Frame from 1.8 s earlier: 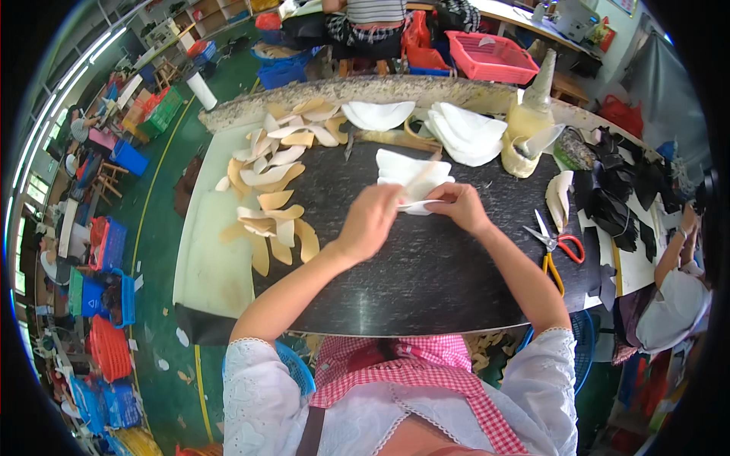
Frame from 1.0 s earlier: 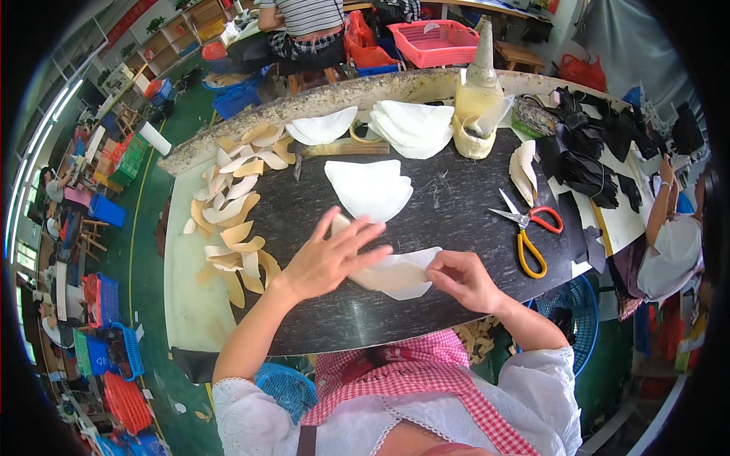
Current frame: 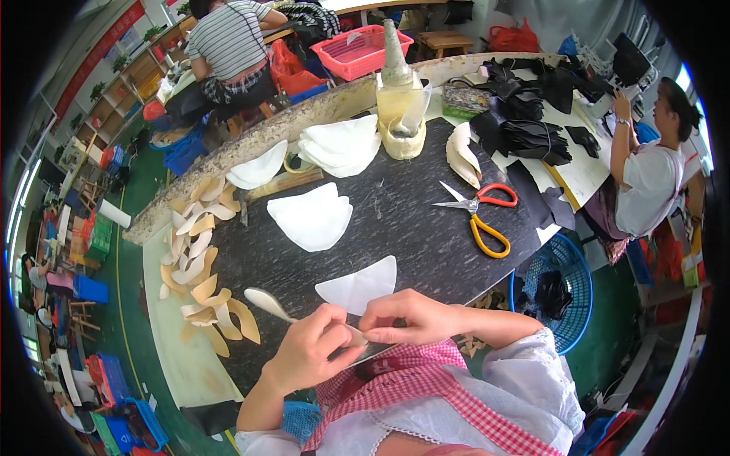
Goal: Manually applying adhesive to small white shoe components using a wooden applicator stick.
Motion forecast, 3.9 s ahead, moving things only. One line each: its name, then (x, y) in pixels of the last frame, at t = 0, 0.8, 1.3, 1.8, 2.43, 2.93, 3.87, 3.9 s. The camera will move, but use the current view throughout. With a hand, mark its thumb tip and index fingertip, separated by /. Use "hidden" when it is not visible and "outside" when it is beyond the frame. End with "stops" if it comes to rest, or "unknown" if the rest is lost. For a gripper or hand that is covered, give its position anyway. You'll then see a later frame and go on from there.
curved white strip with tan backing: (308, 324) (365, 302) (353, 340) (342, 331) (371, 298) (366, 300) hidden hidden
left hand: (359, 349)/(342, 345) (356, 351)/(348, 341) (263, 341)/(287, 346) (376, 375)/(362, 345) (356, 302)/(352, 285) (360, 305)/(355, 284) (213, 306)/(213, 293) (198, 300)/(198, 287)
right hand: (369, 336)/(378, 336) (360, 347)/(374, 341) (429, 291)/(432, 284) (399, 362)/(394, 338) (392, 280)/(390, 272) (393, 317)/(385, 277) (391, 301)/(364, 298) (390, 299)/(364, 296)

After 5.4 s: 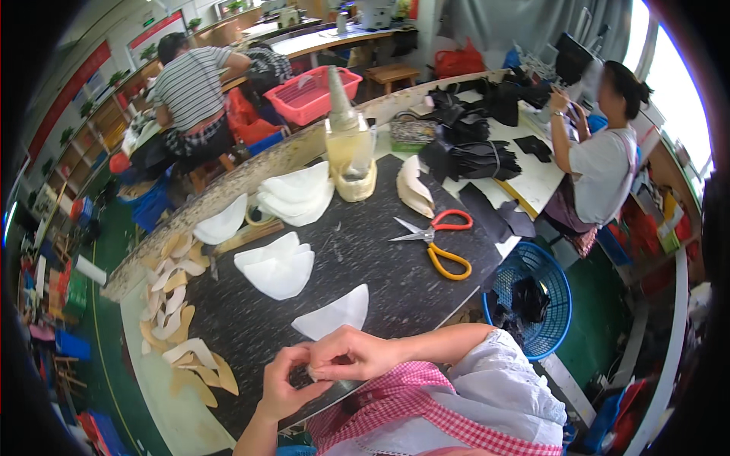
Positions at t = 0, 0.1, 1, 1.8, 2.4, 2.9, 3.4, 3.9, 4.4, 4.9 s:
curved white strip with tan backing: (311, 370) (307, 365) (197, 369) (312, 391) (256, 406) (290, 389) (269, 376) (362, 374) (352, 330) (351, 329)
left hand: (332, 383)/(312, 355) (324, 385)/(299, 359) (181, 373)/(184, 376) (312, 397)/(308, 389) (194, 387)/(224, 402) (231, 374)/(271, 384) (253, 396)/(264, 371) (335, 385)/(333, 370) (339, 336)/(336, 326) (340, 335)/(339, 318)
right hand: (319, 376)/(328, 376) (320, 377)/(332, 377) (345, 388)/(359, 391) (310, 402)/(331, 393) (377, 377)/(380, 368) (330, 371)/(315, 355) (424, 401)/(398, 384) (382, 362)/(376, 354) (367, 307)/(364, 300) (372, 329)/(366, 299)

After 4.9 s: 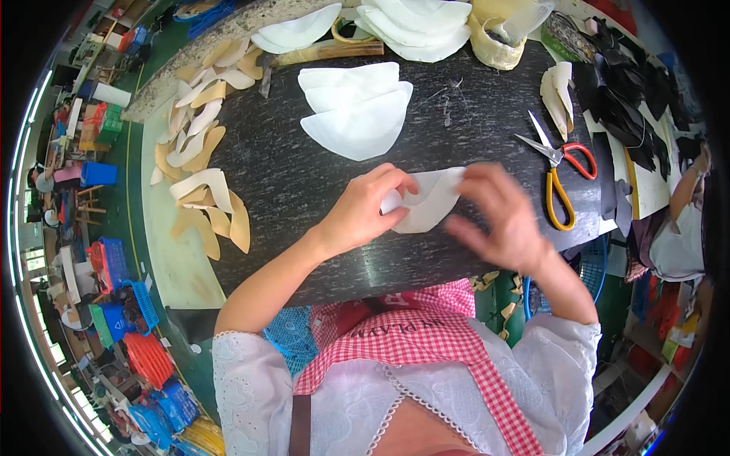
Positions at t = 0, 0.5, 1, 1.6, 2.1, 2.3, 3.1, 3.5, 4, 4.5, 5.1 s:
white half-moon fabric piece: (425, 199) (400, 246) (385, 214) (393, 192) (414, 9) hidden hidden hidden hidden hidden hidden
white half-moon fabric piece: hidden hidden hidden hidden hidden hidden (373, 126) (390, 133) (415, 206) stops
curved white strip with tan backing: (208, 179) (208, 179) (208, 179) (208, 179) (203, 186) (214, 170) (267, 191) (269, 220) (312, 227) (386, 242) (342, 211)
left hand: (403, 214)/(412, 193) (292, 153)/(290, 134) (364, 271)/(355, 217) (362, 319)/(372, 311) (223, 200)/(225, 179) (229, 172)/(224, 164) (279, 155)/(279, 141) (269, 177)/(274, 172) (302, 185)/(271, 160) (396, 301)/(370, 272) (287, 213)/(316, 195)
right hand: (449, 230)/(458, 189) (434, 306)/(416, 269) (414, 244)/(396, 234) (431, 213)/(418, 201) (382, 166)/(370, 152) (395, 173)/(385, 161) (395, 162)/(380, 145) (408, 176)/(393, 165) (390, 246)/(391, 246) (366, 290)/(367, 286) (363, 281)/(369, 250)

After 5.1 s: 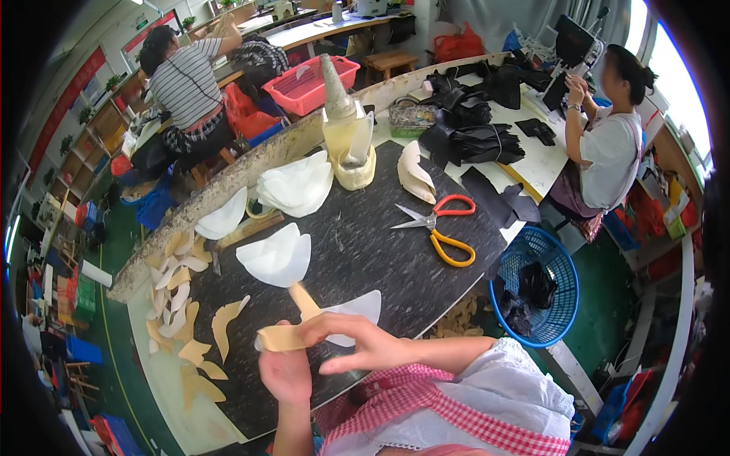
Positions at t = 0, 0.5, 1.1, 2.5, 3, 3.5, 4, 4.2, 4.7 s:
white half-moon fabric piece: (354, 315) (354, 315) (354, 315) (356, 324) (348, 318) (347, 319) (340, 319) (358, 334) (398, 340)
curved white strip with tan backing: (291, 331) (297, 358) (269, 375) (353, 331) (343, 325) (345, 329) hidden hidden hidden
left hand: (261, 348)/(276, 330) (312, 366)/(312, 339) (219, 365)/(249, 378) (349, 337)/(347, 315) (344, 340)/(337, 315) (340, 339)/(336, 317) (359, 372)/(345, 337) (375, 383)/(352, 347) (392, 389)/(387, 355)
right hand: (322, 369)/(320, 350) (319, 365)/(314, 356) (374, 327)/(383, 326) (373, 319)/(379, 310) (423, 326)/(423, 318) (384, 285)/(379, 267) (379, 344)/(363, 317) (405, 370)/(409, 359) (420, 349)/(434, 337)

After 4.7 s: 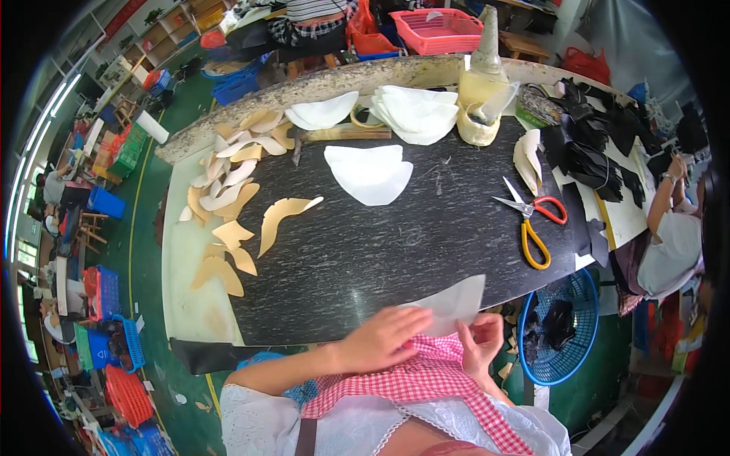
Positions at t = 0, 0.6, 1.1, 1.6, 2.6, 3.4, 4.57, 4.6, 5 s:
white half-moon fabric piece: (447, 307) (418, 262) (418, 262) (418, 262) (418, 262) (422, 269) (410, 277) (410, 292) (412, 108)
curved white strip with tan backing: (279, 212) (319, 269) (333, 260) (386, 295) (395, 332) (418, 285) hidden hidden hidden
left hand: (416, 353)/(431, 317) (371, 306)/(391, 279) (382, 301)/(372, 283) (370, 310)/(372, 302) (394, 344)/(388, 318) (402, 276)/(414, 252) (352, 224)/(356, 203) (338, 212)/(339, 193) (336, 282)/(337, 271)
right hand: (457, 324)/(473, 320) (381, 308)/(371, 299) (397, 298)/(395, 296) (388, 313)/(403, 312) (408, 347)/(420, 342) (441, 274)/(448, 270) (430, 333)/(417, 301) (435, 332)/(420, 310) (417, 155)/(405, 126)

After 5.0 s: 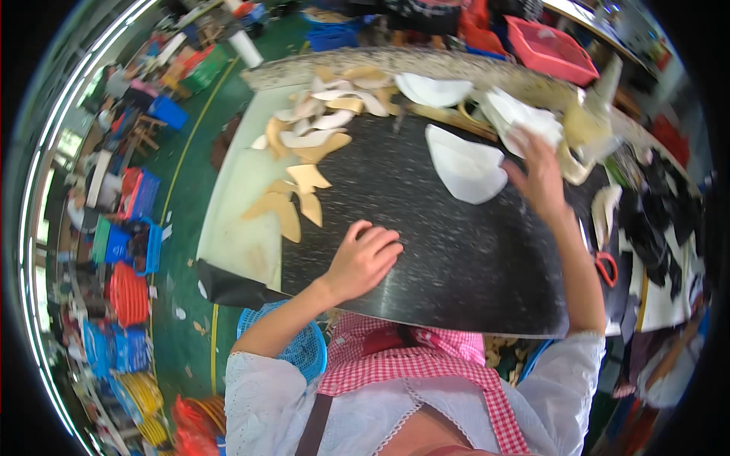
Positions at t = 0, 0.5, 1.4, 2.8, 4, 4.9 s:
white half-moon fabric piece: (525, 121) (509, 113) hidden hidden hidden hidden
white half-moon fabric piece: (469, 173) (460, 243) (463, 247) (463, 247) (463, 247) (469, 253)
notched white piece with tan backing: (307, 177) (354, 161) (609, 176) (595, 172) stops
curved white strip with tan backing: hidden hidden (315, 165) (441, 279) (434, 324) (463, 265)
left hand: (394, 261)/(399, 251) (349, 177)/(350, 159) (326, 179)/(326, 169) (441, 324)/(429, 304) (438, 324)/(435, 306) (448, 255)/(455, 243)
right hand: (510, 166)/(510, 134) (472, 282)/(467, 267) (621, 180)/(622, 173) (436, 310)/(455, 317) (445, 339)/(449, 329) (489, 257)/(500, 262)

